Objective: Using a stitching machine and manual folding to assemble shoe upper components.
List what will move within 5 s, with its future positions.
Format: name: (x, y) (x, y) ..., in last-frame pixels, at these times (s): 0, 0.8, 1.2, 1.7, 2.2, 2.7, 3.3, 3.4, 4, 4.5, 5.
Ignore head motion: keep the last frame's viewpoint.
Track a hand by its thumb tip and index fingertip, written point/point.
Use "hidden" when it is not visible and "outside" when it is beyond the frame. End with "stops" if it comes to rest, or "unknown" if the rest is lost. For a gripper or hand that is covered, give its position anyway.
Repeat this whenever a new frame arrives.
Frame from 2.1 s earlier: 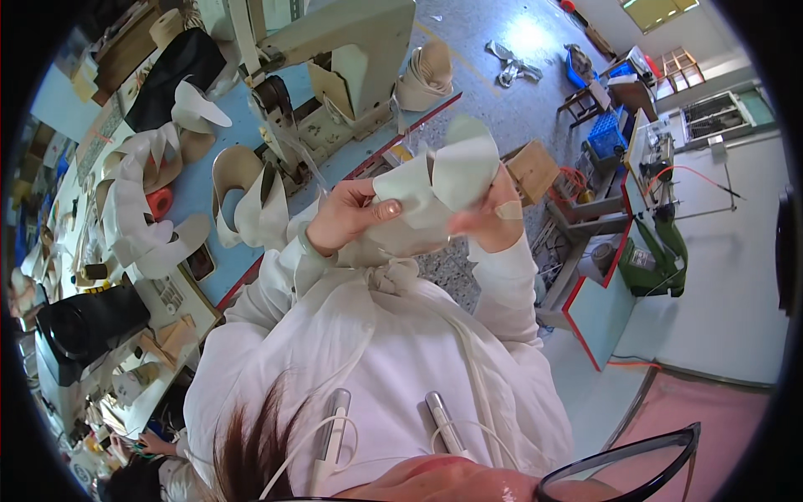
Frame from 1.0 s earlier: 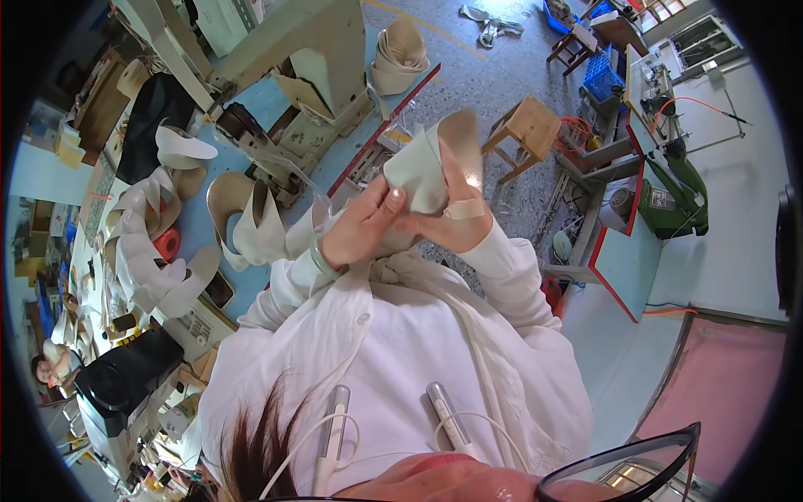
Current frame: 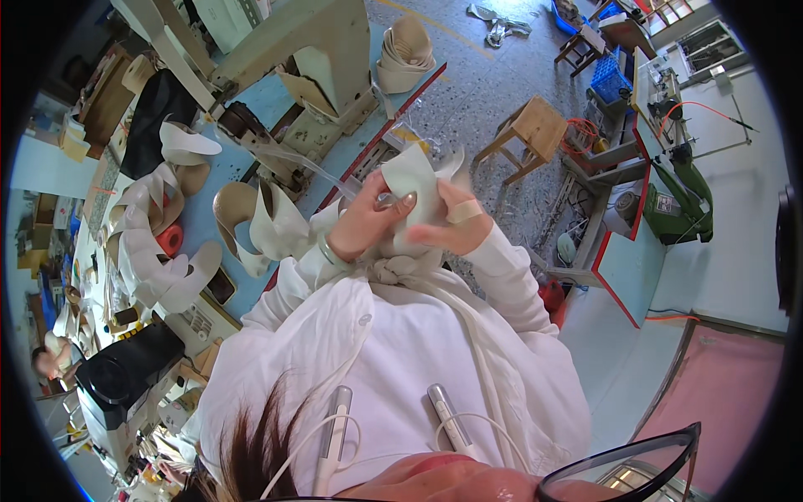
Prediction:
nested stack of cream shoe uppers: (429, 186) (495, 135) (441, 162) (490, 146) (425, 207) (528, 180) (614, 204) (605, 212) (523, 195) (524, 181) (517, 204)
chain of linked cream shoe uppers: (314, 228) (369, 220) (356, 226) (365, 219) (337, 219) (414, 191) (564, 198) (553, 208) (478, 234) (475, 232) (486, 246)
left hand: (410, 197)/(410, 169) (406, 211)/(416, 197) (397, 196)/(390, 174) (394, 214)/(400, 202) (391, 216)/(392, 193) (272, 206)/(269, 201) (471, 219)/(478, 198) (524, 210)/(531, 189) (473, 213)/(464, 217) (468, 224)/(470, 213) (481, 216)/(473, 199)
right hand: (418, 218)/(420, 194) (474, 165)/(482, 147) (424, 200)/(432, 169) (473, 154)/(480, 146) (429, 228)/(422, 208) (527, 182)/(527, 170) (606, 218)/(611, 192) (598, 233)/(603, 200) (508, 207)/(520, 185) (506, 202)/(514, 182) (500, 225)/(514, 191)

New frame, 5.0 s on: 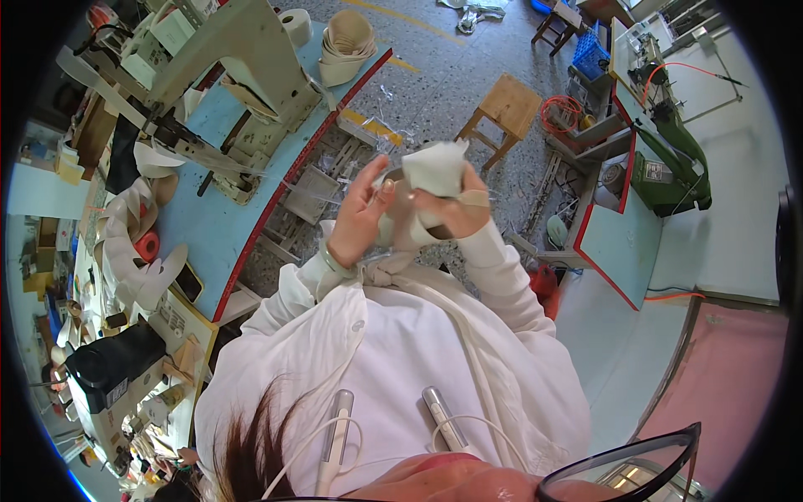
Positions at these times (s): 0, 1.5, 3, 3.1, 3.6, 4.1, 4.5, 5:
nested stack of cream shoe uppers: (435, 169) (413, 184) (472, 149) (444, 159) (402, 184) (419, 156) (433, 153) (428, 167)
chain of linked cream shoe uppers: (404, 220) (396, 227) (403, 201) (390, 203) (360, 215) (373, 205) (394, 205) (398, 216)
left hand: (394, 187)/(392, 172) (384, 158)/(397, 162) (369, 187)/(376, 171) (377, 184)/(380, 169) (372, 172)/(380, 171) (378, 181)/(366, 172) (387, 206)/(391, 198) (389, 207)/(398, 203)
right hand: (416, 194)/(432, 156) (415, 215)/(421, 154) (463, 151)/(474, 125) (434, 168)/(438, 143) (394, 218)/(399, 160) (406, 187)/(422, 153) (418, 172)/(447, 147) (425, 201)/(422, 168)

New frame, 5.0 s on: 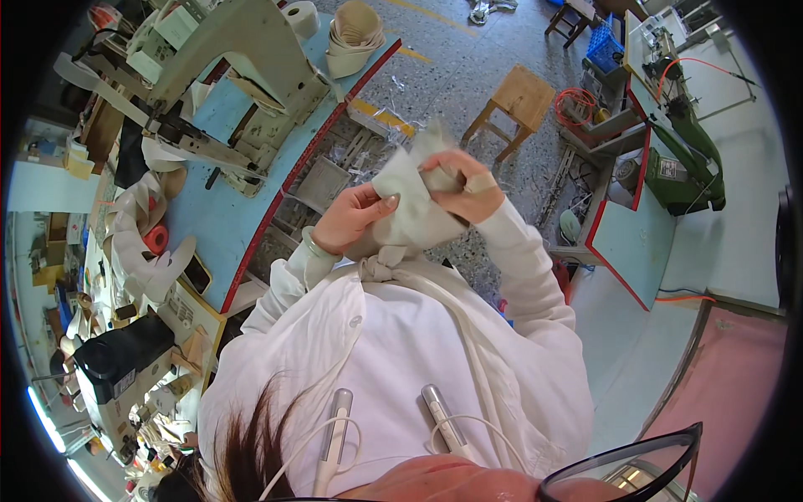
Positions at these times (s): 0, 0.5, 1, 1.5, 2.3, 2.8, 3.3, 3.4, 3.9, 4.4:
nested stack of cream shoe uppers: (435, 161) (416, 194) (440, 154) (475, 145) (418, 169) (449, 154) (458, 152) (454, 160) (412, 195) (411, 198)
chain of linked cream shoe uppers: (404, 211) (390, 231) (403, 215) (405, 203) (404, 214) (409, 197) (409, 192) (408, 188) hidden hidden
left hand: (394, 201)/(405, 197) (390, 198)/(400, 201) (400, 211)/(383, 211) (394, 197)/(404, 175) (392, 173)/(394, 172) (387, 188)/(392, 191) (384, 197)/(399, 180) (376, 189)/(388, 168) (382, 189)/(390, 169) (396, 210)/(398, 192)
right hand: (432, 195)/(429, 162) (416, 224)/(423, 171) (416, 187)/(443, 149) (474, 141)/(498, 124) (411, 188)/(428, 155) (424, 178)/(456, 149) (459, 154)/(480, 142) (445, 163)/(465, 147) (429, 184)/(426, 174) (424, 188)/(418, 178)

